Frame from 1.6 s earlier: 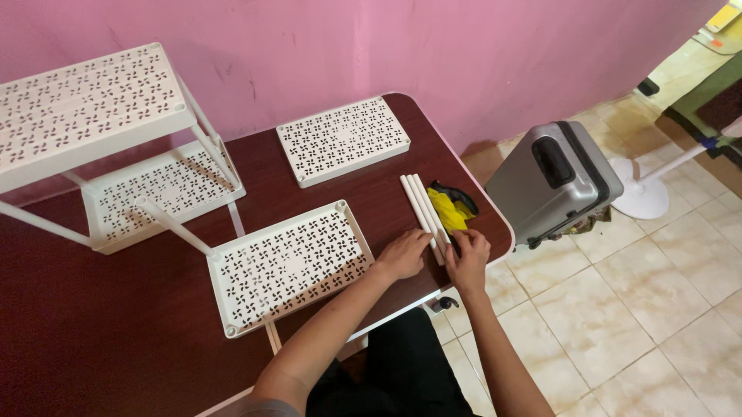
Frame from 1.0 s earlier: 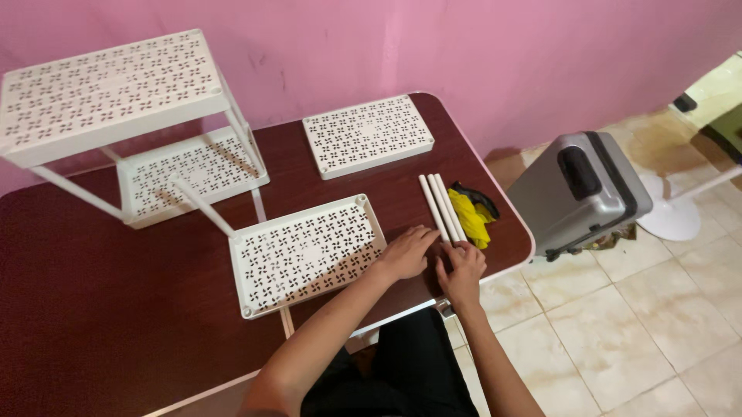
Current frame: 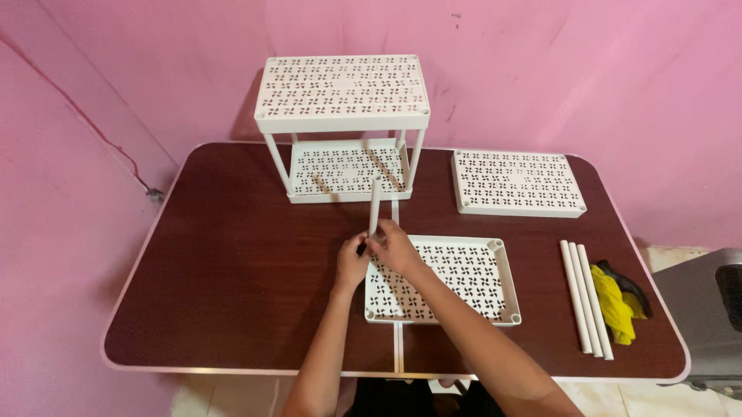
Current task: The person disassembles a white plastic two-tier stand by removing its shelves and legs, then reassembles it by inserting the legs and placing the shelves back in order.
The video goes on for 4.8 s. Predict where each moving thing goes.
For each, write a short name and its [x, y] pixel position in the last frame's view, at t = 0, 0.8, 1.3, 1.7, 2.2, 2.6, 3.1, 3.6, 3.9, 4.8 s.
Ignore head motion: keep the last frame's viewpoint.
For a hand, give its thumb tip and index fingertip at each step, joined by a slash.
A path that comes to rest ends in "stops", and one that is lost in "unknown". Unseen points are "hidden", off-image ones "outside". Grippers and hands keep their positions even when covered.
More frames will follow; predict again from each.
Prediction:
white plastic leg rod: [374, 211] [377, 217] [381, 221] [378, 216] [391, 202] [478, 231] [569, 299] [571, 295] [579, 294] [583, 290]
bunch of white leg rods: [586, 299] [586, 299] [586, 299] [586, 299] [586, 299] [586, 299] [586, 299] [586, 299] [596, 296] [599, 292]
left hand: [374, 246]/[369, 231] [376, 251]/[371, 238] [378, 251]/[372, 243] [377, 250]/[372, 241] [373, 249]/[368, 240] [368, 246]/[365, 236] [502, 279]/[507, 261] [561, 301]/[556, 276] [570, 304]/[567, 278] [576, 312]/[570, 285]
right hand: [369, 242]/[374, 228] [373, 247]/[372, 239] [376, 249]/[370, 243] [370, 246]/[372, 236] [367, 234]/[363, 218] [464, 273]/[462, 257] [548, 326]/[560, 330] [575, 324]/[587, 317] [599, 336]/[614, 322] [610, 340]/[612, 326]

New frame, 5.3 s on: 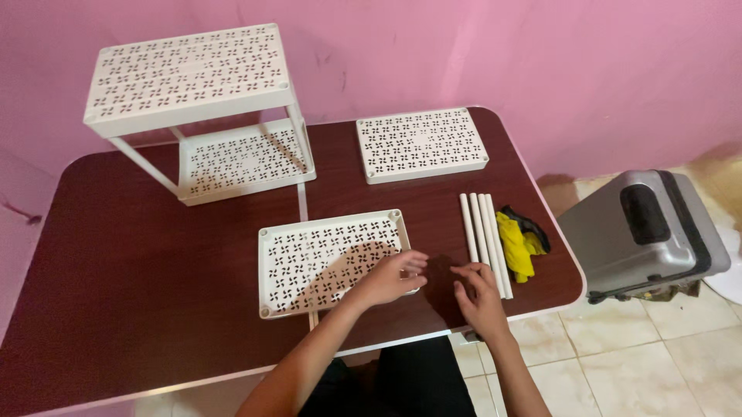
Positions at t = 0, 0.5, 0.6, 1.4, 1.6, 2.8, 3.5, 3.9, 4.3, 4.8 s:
white perforated shelf tray: [335, 263] [336, 262] [335, 261] [339, 261] [351, 263] [433, 200] [422, 145] [419, 143] [420, 139] [418, 136]
left hand: [421, 280]/[422, 258] [261, 299]/[257, 279] [267, 315]/[257, 282] [275, 318]/[272, 300] [282, 318]/[277, 294] [364, 207]/[352, 184] [368, 153]/[357, 144] [368, 152]/[356, 144] [366, 148]/[357, 143] [364, 144]/[358, 144]
right hand: [456, 283]/[453, 268] [405, 271]/[410, 246] [403, 270]/[413, 242] [416, 274]/[420, 256] [433, 271]/[435, 251] [509, 192]/[505, 187] [481, 139]/[479, 132] [478, 137]/[478, 132] [478, 136]/[478, 132] [477, 137]/[478, 142]

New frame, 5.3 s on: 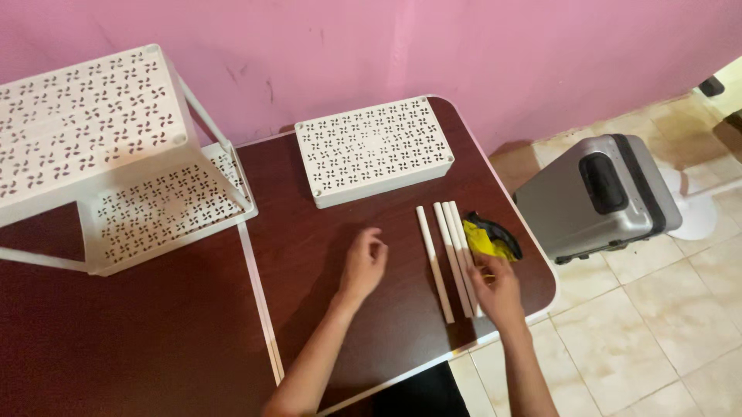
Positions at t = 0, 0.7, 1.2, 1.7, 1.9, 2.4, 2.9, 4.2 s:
bunch of white leg rods: [459, 257] [451, 258] [433, 264] [309, 288] [245, 310] [97, 376] [66, 365] [72, 374]
left hand: [383, 246]/[376, 230] [453, 275]/[441, 251] [437, 276]/[430, 263] [334, 290]/[327, 281] [267, 314]/[258, 305] [124, 389]/[103, 386] [102, 370]/[69, 376] [106, 368]/[60, 368]
right hand: [471, 263]/[477, 250] [454, 289]/[467, 267] [438, 314]/[445, 283] [335, 342]/[333, 309] [271, 372]/[263, 338] outside/[138, 402] [180, 413]/[153, 412] [180, 413]/[156, 412]

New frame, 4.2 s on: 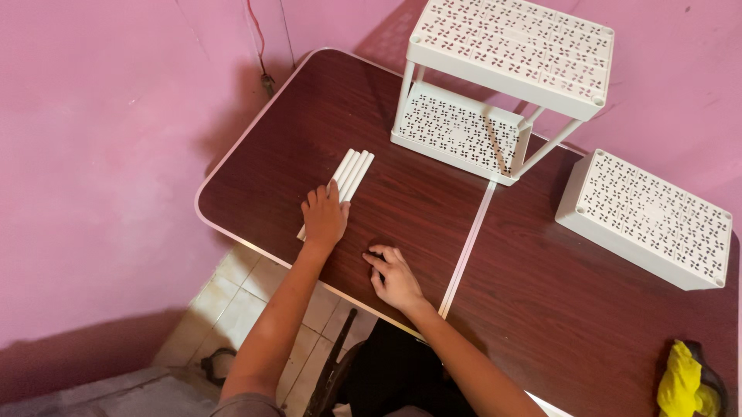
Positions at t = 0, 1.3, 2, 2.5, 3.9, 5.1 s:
white two-tier stand: [492, 90] [492, 90] [492, 90] [492, 90] [568, 243] [573, 245]
left hand: [348, 203]/[332, 180] [337, 230]/[316, 200] [373, 197]/[346, 162] [400, 105]/[389, 80] [461, 205]/[479, 202] [467, 212]/[476, 192]
right hand: [376, 270]/[364, 256] [374, 172]/[383, 145] [499, 252]/[512, 230] [552, 169]/[574, 147] [673, 329]/[670, 307] [684, 338]/[656, 323]

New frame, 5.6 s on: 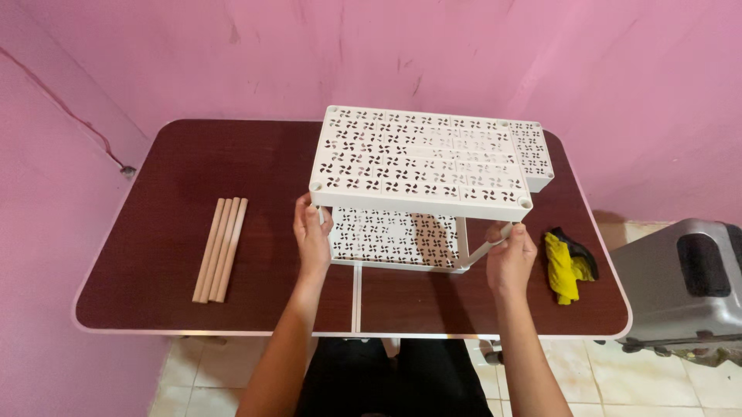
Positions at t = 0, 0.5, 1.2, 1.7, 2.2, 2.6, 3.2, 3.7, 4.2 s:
white two-tier stand: [413, 192] [413, 197] [415, 197] [414, 196] [414, 197] [417, 196] [420, 191] [435, 196] [424, 203]
left hand: [311, 203]/[320, 193] [312, 207]/[330, 205] [311, 201]/[330, 214] [294, 195]/[318, 195] [327, 141]/[323, 121] [326, 156]/[329, 143] [337, 242]/[334, 230] [352, 217]/[340, 201] [346, 203]/[339, 202]
right hand: [521, 225]/[500, 227] [519, 229]/[505, 216] [522, 226]/[512, 218] [520, 217]/[550, 179] [361, 167]/[364, 126] [328, 193]/[325, 139] [365, 201]/[333, 154] [391, 200]/[371, 145] [373, 216]/[345, 169]

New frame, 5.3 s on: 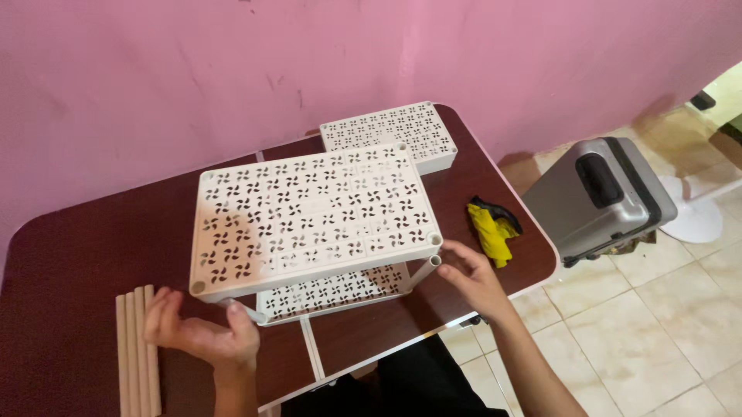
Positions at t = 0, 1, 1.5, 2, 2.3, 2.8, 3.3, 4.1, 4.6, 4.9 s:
white two-tier stand: [322, 243] [318, 249] [318, 247] [329, 238] [335, 227] [330, 241] [330, 240] [336, 231] [325, 240] [317, 237]
left hand: [237, 294]/[197, 288] [427, 269]/[441, 243] [427, 277]/[442, 251] [262, 303]/[228, 299] [192, 282]/[201, 248] [221, 262]/[172, 242] [214, 265]/[181, 240] [251, 304]/[243, 301] [297, 296]/[268, 294] [288, 281]/[260, 275]
right hand: [440, 270]/[434, 245] [425, 267]/[429, 250] [429, 277]/[437, 241] [440, 251]/[422, 230] [453, 235]/[421, 229] [446, 239]/[424, 230] [438, 238]/[417, 232] [469, 256]/[438, 259] [488, 236]/[479, 221] [425, 258]/[410, 233]

